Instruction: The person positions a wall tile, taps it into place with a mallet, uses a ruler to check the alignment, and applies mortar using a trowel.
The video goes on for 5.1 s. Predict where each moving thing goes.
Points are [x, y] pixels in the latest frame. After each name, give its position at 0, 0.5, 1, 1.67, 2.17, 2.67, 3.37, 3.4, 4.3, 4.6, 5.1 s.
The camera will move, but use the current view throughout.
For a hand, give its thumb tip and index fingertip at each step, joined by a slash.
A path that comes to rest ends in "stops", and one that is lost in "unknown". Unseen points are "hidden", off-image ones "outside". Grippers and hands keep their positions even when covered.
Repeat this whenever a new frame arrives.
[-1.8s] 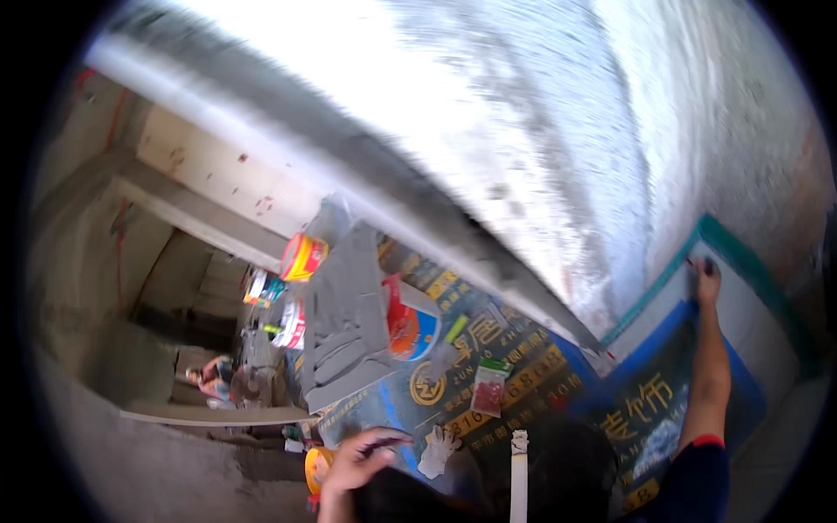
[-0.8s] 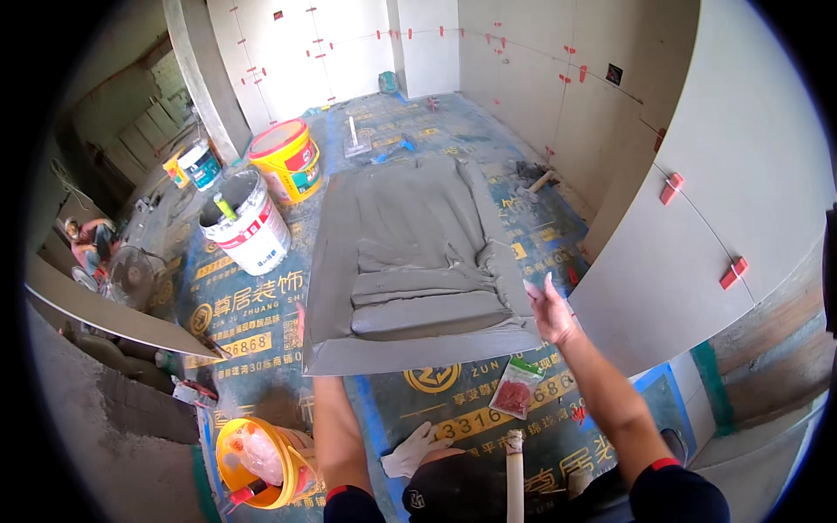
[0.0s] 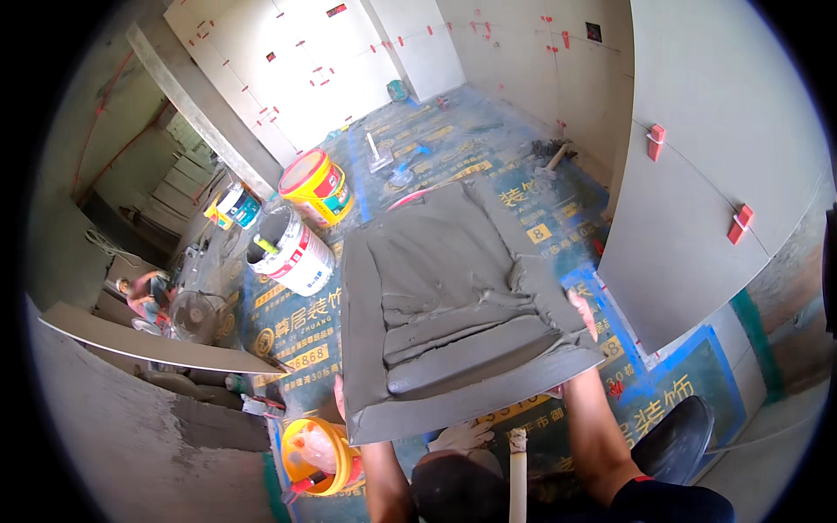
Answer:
large pale wall tile backed with mortar: [455, 311] [440, 270] [367, 183] [401, 217] [426, 233] [796, 388] [804, 362] [800, 359] [773, 337] [745, 312] [742, 302]
left hand: [334, 375]/[352, 354] [269, 363]/[295, 351] [301, 251]/[296, 252] [301, 288]/[318, 305] [387, 231]/[414, 261] [683, 281]/[689, 324] [677, 368]/[687, 383] [674, 368]/[684, 382] [680, 369]/[688, 371] [665, 359]/[673, 366] [667, 354]/[677, 361]
right hand: [576, 288]/[548, 283] [602, 210]/[564, 211] [512, 117]/[497, 116] [531, 174]/[529, 182] [598, 237]/[596, 227] unknown

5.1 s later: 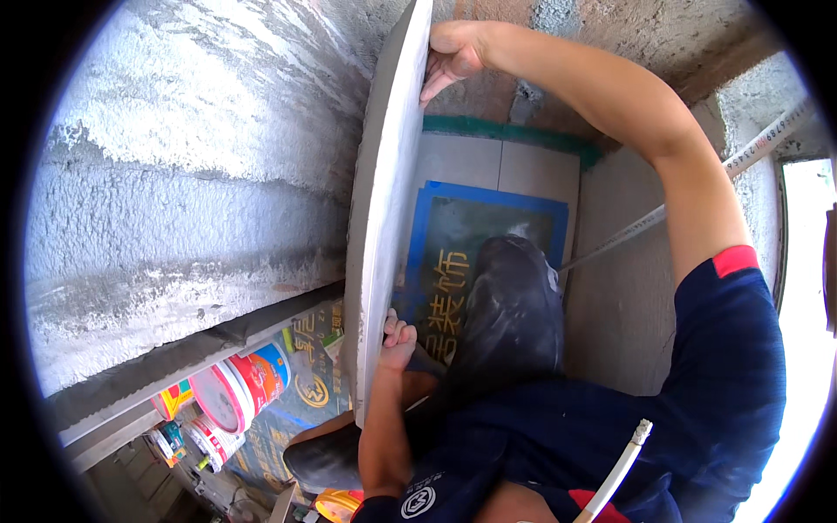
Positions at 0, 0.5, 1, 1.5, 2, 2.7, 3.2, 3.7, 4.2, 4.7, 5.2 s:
large pale wall tile backed with mortar: [382, 209] [382, 208] [377, 198] [376, 186] [375, 178] [353, 174] [325, 183] [335, 201] [310, 207] [320, 206] [320, 206]
right hand: [407, 43]/[402, 71] [403, 48]/[400, 76] [392, 49]/[388, 76] [395, 54]/[388, 77] [392, 55]/[386, 78] [379, 51]/[369, 70] [378, 50]/[368, 73] [380, 166]/[355, 180] [383, 157]/[369, 170] [444, 147]/[449, 157] [513, 373]/[529, 377]

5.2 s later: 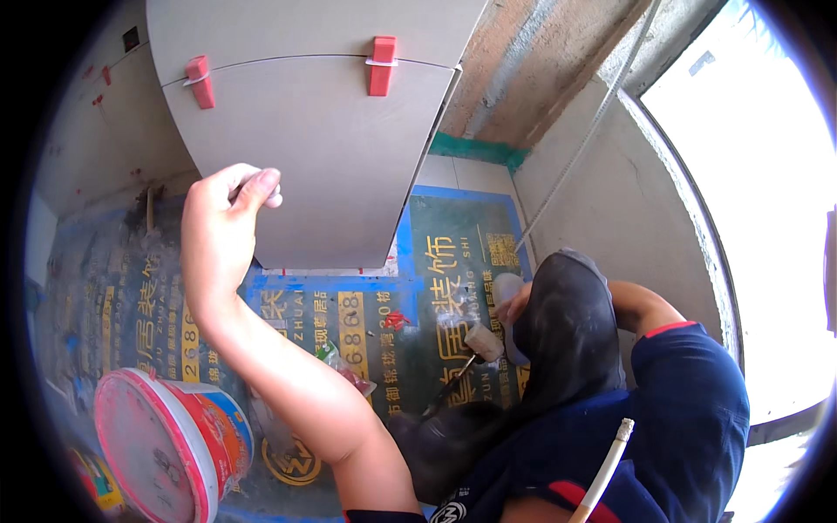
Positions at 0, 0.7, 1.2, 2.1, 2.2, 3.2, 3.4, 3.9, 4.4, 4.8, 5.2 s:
white rubber mallet: [473, 356] [473, 356] [459, 343] [455, 148] [416, 137] [434, 103] [456, 125] [426, 189] [409, 230] [415, 208] [403, 201]
left hand: [274, 168]/[268, 192] [242, 198]/[232, 226] [368, 187]/[340, 167] [394, 165]/[362, 143] [393, 165]/[365, 145] [404, 161]/[377, 152] [403, 159]/[376, 149] [407, 155]/[385, 146] [405, 159]/[389, 141] [395, 162]/[376, 142] [397, 164]/[377, 144]
right hand: [534, 329]/[547, 329] [487, 362]/[496, 370] [442, 368]/[445, 377] [437, 167]/[432, 180] [416, 153]/[411, 167] [422, 125]/[419, 141] [437, 149]/[434, 167] [424, 208]/[428, 222] [406, 241]/[407, 253] [405, 222]/[405, 233] [406, 210]/[402, 220]

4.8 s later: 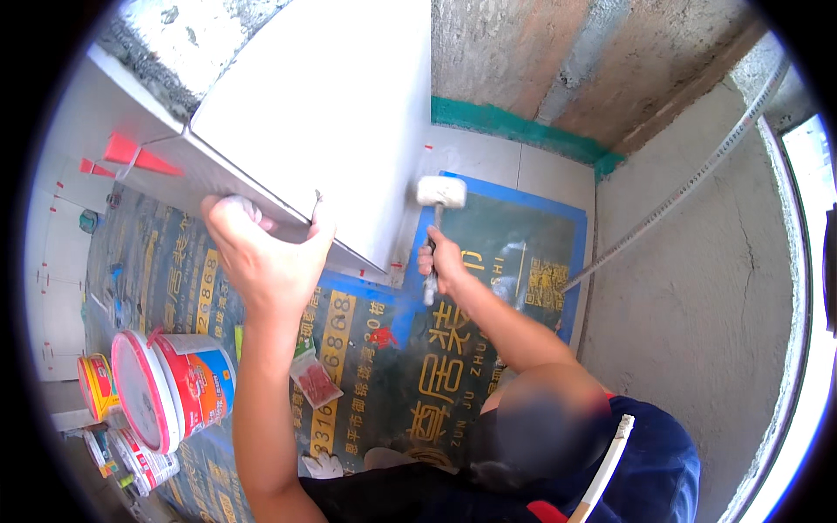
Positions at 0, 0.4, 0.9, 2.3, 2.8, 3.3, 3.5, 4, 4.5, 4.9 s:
white rubber mallet: [438, 214] [427, 202] [424, 194] [449, 173] [425, 158] [425, 169] [419, 163] [424, 205] [445, 237] [438, 243]
left hand: [318, 203]/[252, 200] [322, 204]/[255, 200] [316, 209]/[244, 193] [329, 201]/[271, 206] [331, 203]/[270, 210] [329, 203]/[271, 212] [332, 198]/[269, 207] [325, 189]/[259, 198] [334, 188]/[270, 190] [330, 188]/[269, 195]
right hand: [423, 229]/[421, 241] [432, 212]/[423, 224] [409, 207]/[405, 221] [457, 213]/[438, 239] [442, 195]/[419, 223] [416, 209]/[400, 240] [412, 204]/[403, 236] [420, 232]/[406, 265] [440, 248]/[425, 270] [426, 255]/[413, 276]

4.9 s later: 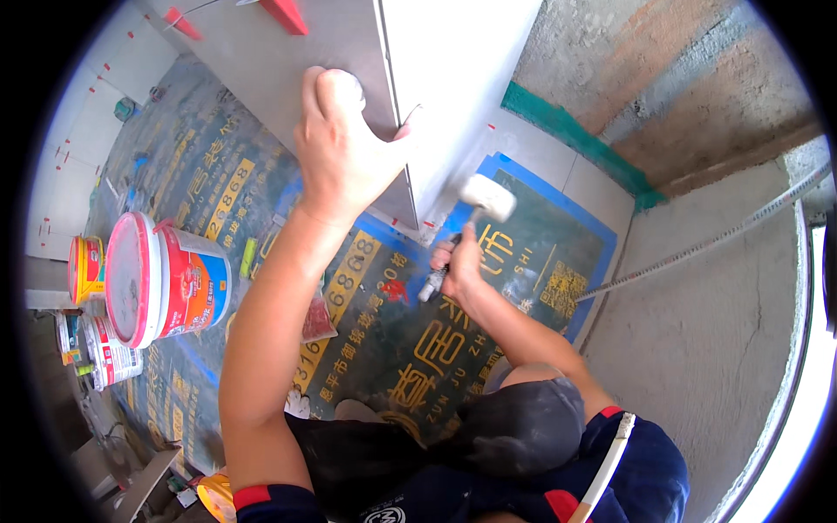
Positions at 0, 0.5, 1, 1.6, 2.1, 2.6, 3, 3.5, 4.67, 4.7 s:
white rubber mallet: [476, 216] [477, 184] [510, 106] [544, 127] [492, 155] [473, 280] stops
metal L-shaped square ruler: hidden hidden hidden hidden hidden hidden [287, 227] [287, 227] [338, 297] [348, 311]
left hand: [422, 113]/[367, 95] [410, 121]/[350, 109] [420, 104]/[359, 115] [419, 104]/[365, 108] [405, 105]/[353, 110] [372, 37]/[347, 91] [350, 274]/[329, 279] [331, 367]/[332, 354] [337, 331]/[338, 308] [341, 348]/[343, 323]
right hand: [464, 222]/[446, 238] [472, 208]/[451, 228] [520, 140]/[488, 161] [518, 153]/[489, 177] [487, 187]/[472, 216] [467, 301]/[465, 319] [453, 322]/[472, 341] [475, 348]/[494, 352] [441, 299]/[431, 323] [435, 295]/[423, 323]

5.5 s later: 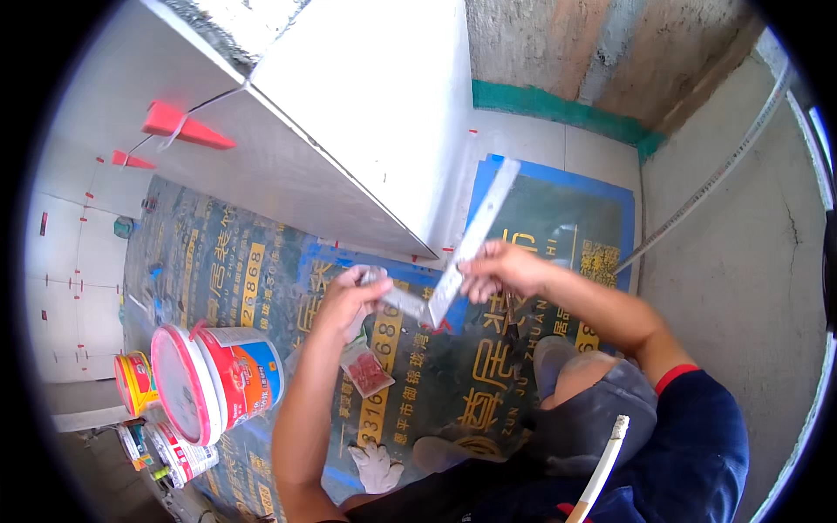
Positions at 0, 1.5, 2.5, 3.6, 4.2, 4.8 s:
metal L-shaped square ruler: [445, 290] [435, 227] [424, 422] [488, 377] stops
trowel with lime-green handle: [290, 360] [290, 360] [290, 360] [522, 232] [498, 203] [501, 198]
left hand: [387, 280]/[384, 274] [387, 246]/[391, 244] [389, 408]/[395, 406] [470, 282]/[467, 267] [459, 290]/[461, 258] [468, 290]/[459, 256]
right hand: [463, 265]/[458, 276] [444, 203]/[440, 210] [512, 365]/[516, 365] [567, 248]/[554, 257] [525, 218]/[526, 224] [528, 210]/[528, 225]

